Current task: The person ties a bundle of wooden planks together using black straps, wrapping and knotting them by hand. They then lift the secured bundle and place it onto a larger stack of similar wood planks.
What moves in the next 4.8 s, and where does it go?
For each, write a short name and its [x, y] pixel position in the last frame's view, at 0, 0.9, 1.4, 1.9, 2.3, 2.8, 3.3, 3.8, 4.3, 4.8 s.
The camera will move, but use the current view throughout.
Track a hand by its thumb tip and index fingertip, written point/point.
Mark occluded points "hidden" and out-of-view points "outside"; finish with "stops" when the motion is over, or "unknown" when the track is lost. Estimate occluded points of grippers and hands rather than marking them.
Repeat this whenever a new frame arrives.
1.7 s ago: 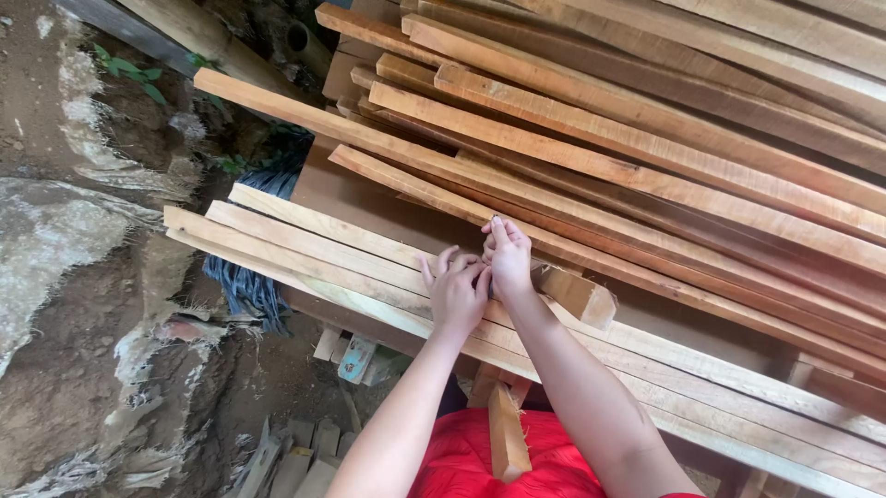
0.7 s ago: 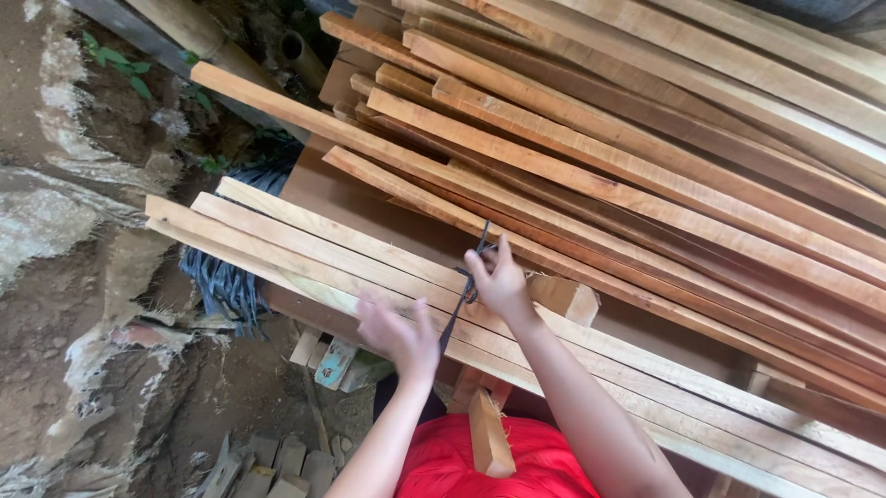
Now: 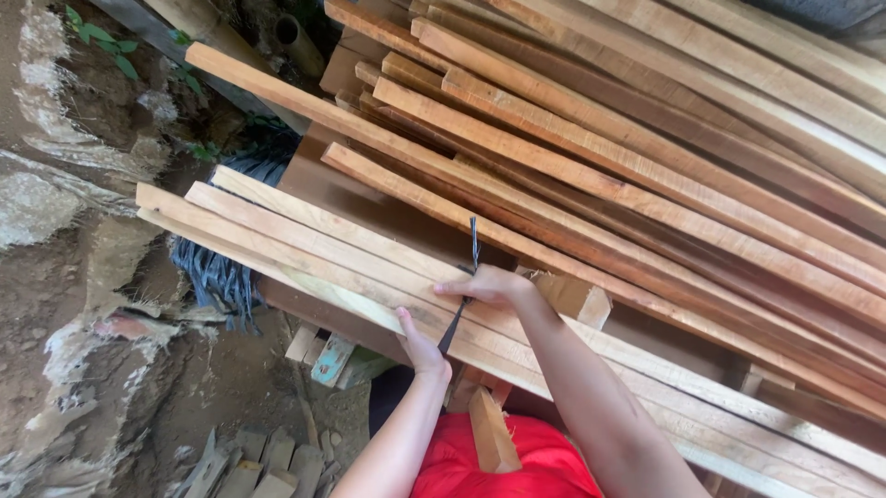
bundle of pale wooden planks: [637, 390] [632, 376] [624, 362] [601, 366] stops
black strap: hidden hidden hidden hidden hidden hidden hidden [251, 286] [290, 302] [524, 368]
left hand: [397, 314]/[400, 311] [404, 300]/[377, 308] [409, 318]/[377, 286] [305, 332]/[311, 323] [196, 294]/[199, 288] [217, 274]/[209, 269] [200, 299]/[198, 298] [228, 304]/[236, 292] [259, 307]/[253, 277] [365, 349]/[362, 327]
right hand: [436, 294]/[447, 292] [433, 286]/[478, 236] [421, 314]/[421, 272] [304, 338]/[302, 320] [248, 297]/[254, 286] [258, 282]/[272, 282] [258, 268]/[271, 278] [263, 283]/[265, 286] [344, 343]/[351, 339] [567, 417]/[570, 397]

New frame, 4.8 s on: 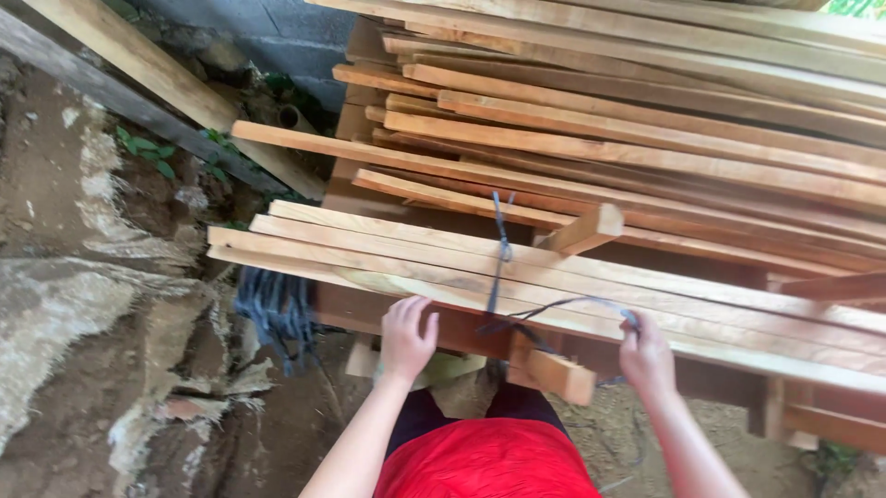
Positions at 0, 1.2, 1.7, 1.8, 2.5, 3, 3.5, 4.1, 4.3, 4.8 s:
bundle of pale wooden planks: [644, 304] [644, 304] [608, 291] [610, 291] [624, 297] [625, 304] [635, 299] [635, 291] stops
black strap: [574, 300] [653, 322] [698, 313] [700, 308] [701, 308] [708, 321] [713, 317] [717, 330] [720, 335] [721, 325]
left hand: [435, 315]/[427, 299] [579, 286]/[554, 273] [738, 268]/[704, 259] [738, 266]/[704, 266] [775, 267]/[718, 285] [803, 282]/[741, 289] [828, 286]/[763, 286] [776, 321]/[768, 270] [732, 349]/[746, 284] [740, 350]/[754, 277]
right hand: [626, 327]/[622, 312] [716, 354]/[697, 348] [741, 325]/[723, 336] [743, 322]/[726, 332] [739, 327]/[724, 337] [735, 335]/[721, 340] [738, 332]/[718, 337] [739, 330]/[718, 336] [746, 331]/[726, 339] [752, 324]/[727, 338]

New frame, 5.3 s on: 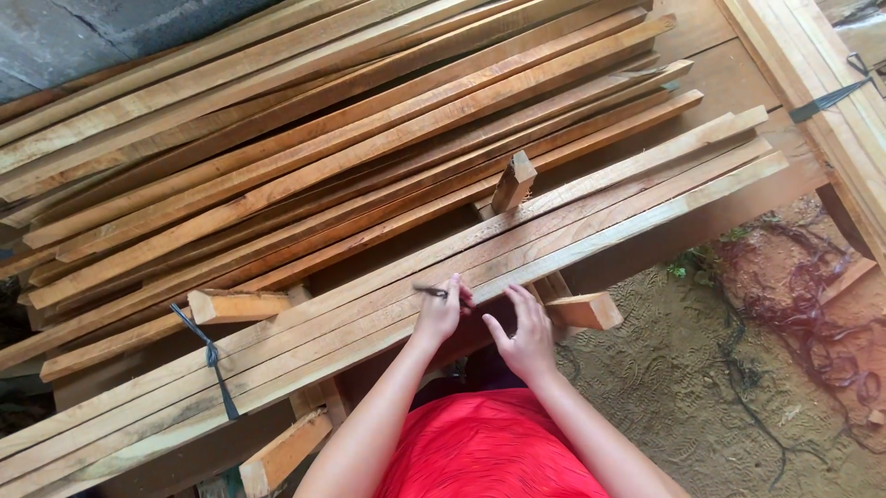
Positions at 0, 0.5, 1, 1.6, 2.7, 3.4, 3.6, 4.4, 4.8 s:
black strap: [450, 297] [451, 334] hidden hidden [436, 211] [466, 260] [458, 222] [458, 225] [443, 213]
left hand: [454, 275]/[469, 295] [395, 291]/[405, 294] [401, 253]/[399, 252] [452, 245]/[450, 257] [447, 212]/[401, 188] [437, 217]/[437, 221] [425, 204]/[434, 210] [440, 211]/[438, 213] [443, 216]/[444, 216]
right hand: [487, 319]/[509, 289] [479, 336]/[478, 331] [478, 314]/[476, 318] [482, 317]/[477, 318] [482, 312]/[484, 321] [463, 235]/[449, 231] [456, 241]/[446, 234] [453, 240]/[447, 234] [440, 224]/[439, 222]

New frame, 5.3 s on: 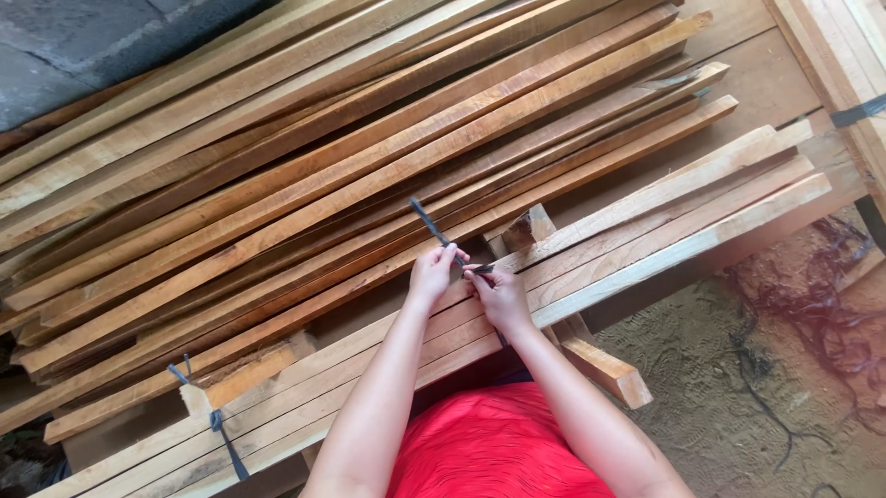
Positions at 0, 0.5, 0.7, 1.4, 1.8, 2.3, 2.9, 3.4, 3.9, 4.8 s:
left hand: [454, 246]/[464, 257] [466, 271]/[468, 269] [463, 270]/[465, 268] [460, 262]/[465, 269] [456, 249]/[461, 261] [472, 257]/[471, 263] [461, 258]/[465, 277] [459, 239]/[462, 259] [468, 254]/[469, 266] [454, 243]/[461, 259]
right hand: [468, 273]/[464, 268] [474, 261]/[470, 266] [470, 278]/[477, 267] [468, 282]/[467, 273] [468, 277]/[466, 277] [471, 294]/[471, 285] [469, 267]/[473, 269] [475, 273]/[472, 280] [467, 285]/[471, 282] [468, 282]/[469, 283]

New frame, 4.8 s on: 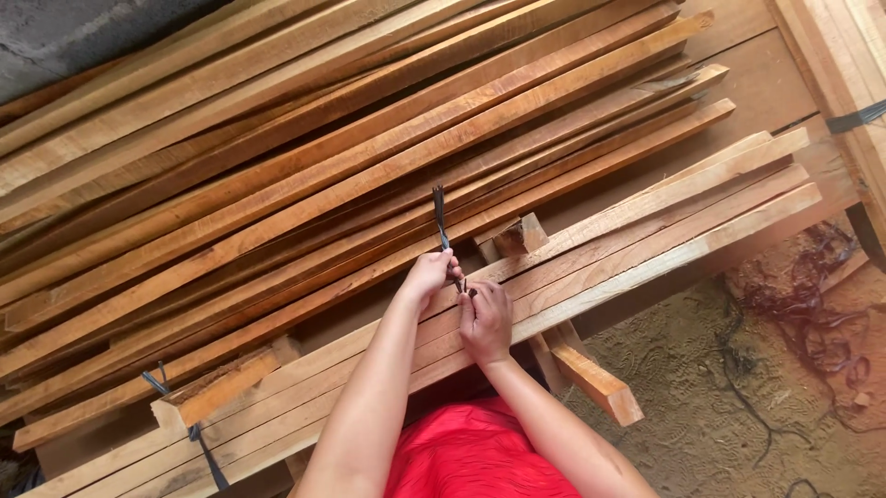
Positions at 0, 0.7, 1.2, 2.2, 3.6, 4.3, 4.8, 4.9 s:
left hand: [449, 248]/[457, 264] [449, 250]/[457, 263] [453, 260]/[453, 286] [453, 243]/[455, 263] [448, 255]/[455, 268] [435, 265]/[446, 280] [454, 285]/[467, 261] [446, 290]/[464, 274]
right hand: [464, 295]/[465, 296] [461, 310]/[462, 305] [466, 306]/[466, 303] [460, 304]/[461, 289] [462, 319]/[461, 309] [453, 276]/[460, 285] [458, 282]/[456, 283] [458, 281]/[455, 284]

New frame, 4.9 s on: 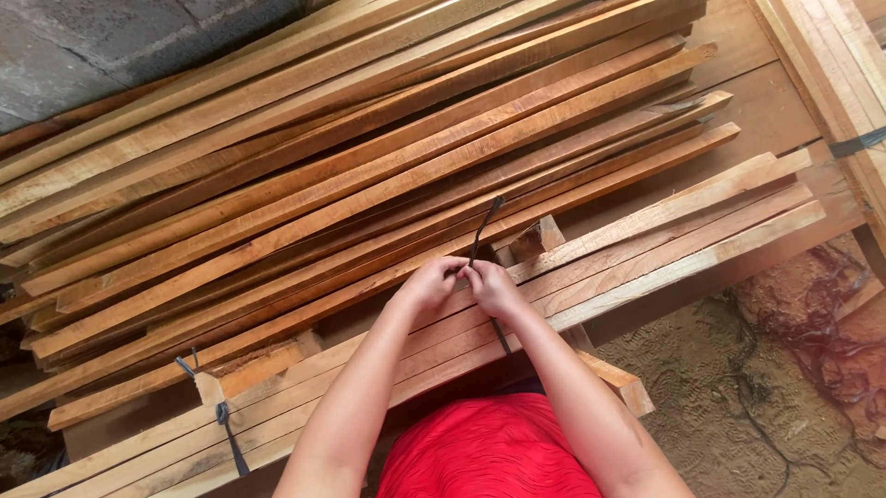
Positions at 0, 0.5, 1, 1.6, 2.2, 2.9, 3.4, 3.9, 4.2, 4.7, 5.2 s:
black strap: [468, 266] [477, 270] [476, 269] [472, 266] [463, 270] [464, 267] [469, 283] stops
left hand: [455, 279]/[472, 264] [459, 276]/[463, 270] [464, 273]/[469, 271] [468, 273]/[468, 272] [463, 274]/[468, 274] [461, 261]/[465, 263] stops
right hand: [467, 268]/[464, 272] [470, 269]/[470, 277] [469, 267]/[474, 270] [473, 273]/[471, 265] [464, 276]/[467, 287] [465, 274]/[477, 282] [469, 301]/[479, 307] [472, 298]/[477, 299] [475, 291]/[474, 293] [477, 285]/[470, 287] [471, 290]/[467, 303]

